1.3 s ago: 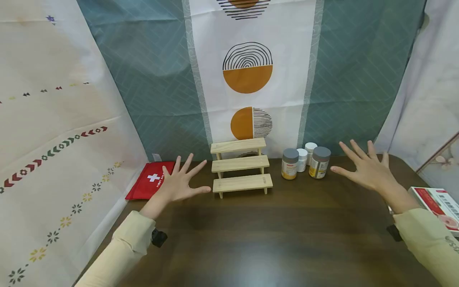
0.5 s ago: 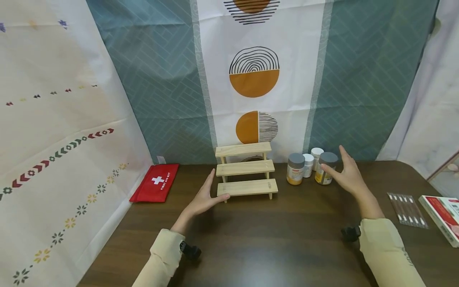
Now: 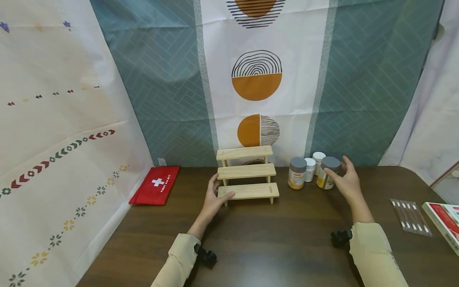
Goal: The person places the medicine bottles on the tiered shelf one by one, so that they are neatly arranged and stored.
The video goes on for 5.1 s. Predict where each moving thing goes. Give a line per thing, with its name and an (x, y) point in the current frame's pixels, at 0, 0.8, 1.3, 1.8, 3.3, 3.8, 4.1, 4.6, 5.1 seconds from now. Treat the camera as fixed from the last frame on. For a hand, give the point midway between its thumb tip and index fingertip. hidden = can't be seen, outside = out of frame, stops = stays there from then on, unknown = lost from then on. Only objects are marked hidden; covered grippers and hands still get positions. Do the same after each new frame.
gray-capped bottle with yellow and white label: (328, 173) (328, 173) (326, 173) (327, 168) (279, 136) (255, 135) (243, 135) (234, 140) (234, 140)
right hand: (335, 161) (331, 165) (329, 164) (329, 158) (280, 126) (254, 125) (242, 125) (232, 131) (233, 133)

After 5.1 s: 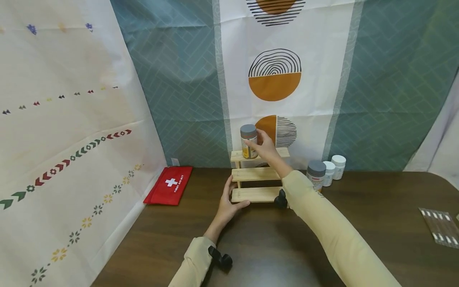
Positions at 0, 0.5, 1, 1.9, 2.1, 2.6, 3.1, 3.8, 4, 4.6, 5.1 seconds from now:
right hand: (249, 134) (260, 142) (276, 150) (318, 153) (322, 155) (320, 159) (318, 162) (316, 166) (317, 166) (313, 166) (314, 163)

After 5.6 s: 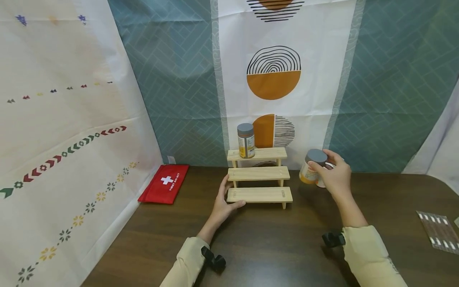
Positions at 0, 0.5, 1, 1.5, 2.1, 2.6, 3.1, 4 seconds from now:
gray-capped bottle with orange and white label: (312, 167) (300, 150) (282, 141) (271, 138) stops
right hand: (316, 155) (304, 139) (284, 129) (271, 127) (267, 126) (268, 126) (275, 128) (299, 141)

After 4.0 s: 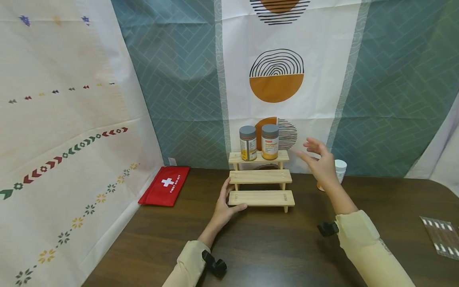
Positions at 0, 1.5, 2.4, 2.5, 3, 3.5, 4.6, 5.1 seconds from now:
small white medicine bottle: (320, 186) (325, 178) (325, 178) (326, 178) (326, 179) (325, 178) (320, 174) (313, 166)
right hand: (301, 144) (329, 165) (331, 172) (331, 172) (329, 172) (329, 172) (321, 167) (315, 158)

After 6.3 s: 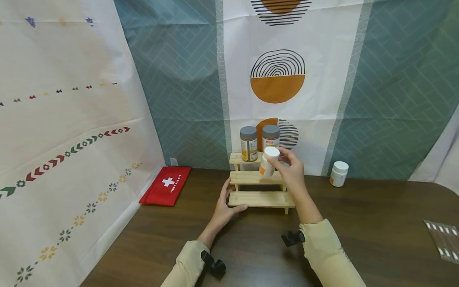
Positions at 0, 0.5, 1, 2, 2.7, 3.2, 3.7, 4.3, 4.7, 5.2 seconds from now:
small white medicine bottle: (268, 162) (257, 159) (252, 166) (249, 168) stops
right hand: (271, 152) (258, 150) (252, 157) (248, 160) (250, 158) (258, 153) (284, 142) (327, 144) (338, 153) (339, 166)

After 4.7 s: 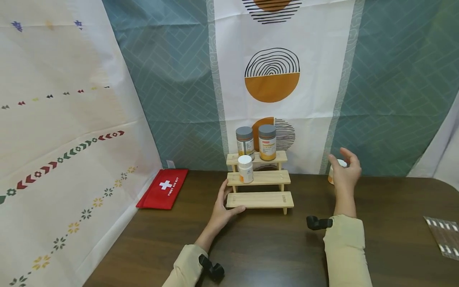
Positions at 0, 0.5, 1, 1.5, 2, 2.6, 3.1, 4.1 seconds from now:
small white medicine bottle: (336, 171) (337, 171) (338, 172) (336, 173) (321, 164) (302, 153) (282, 158) (270, 167)
right hand: (335, 151) (337, 164) (337, 166) (336, 168) (322, 157) (301, 144) (280, 149) (268, 159)

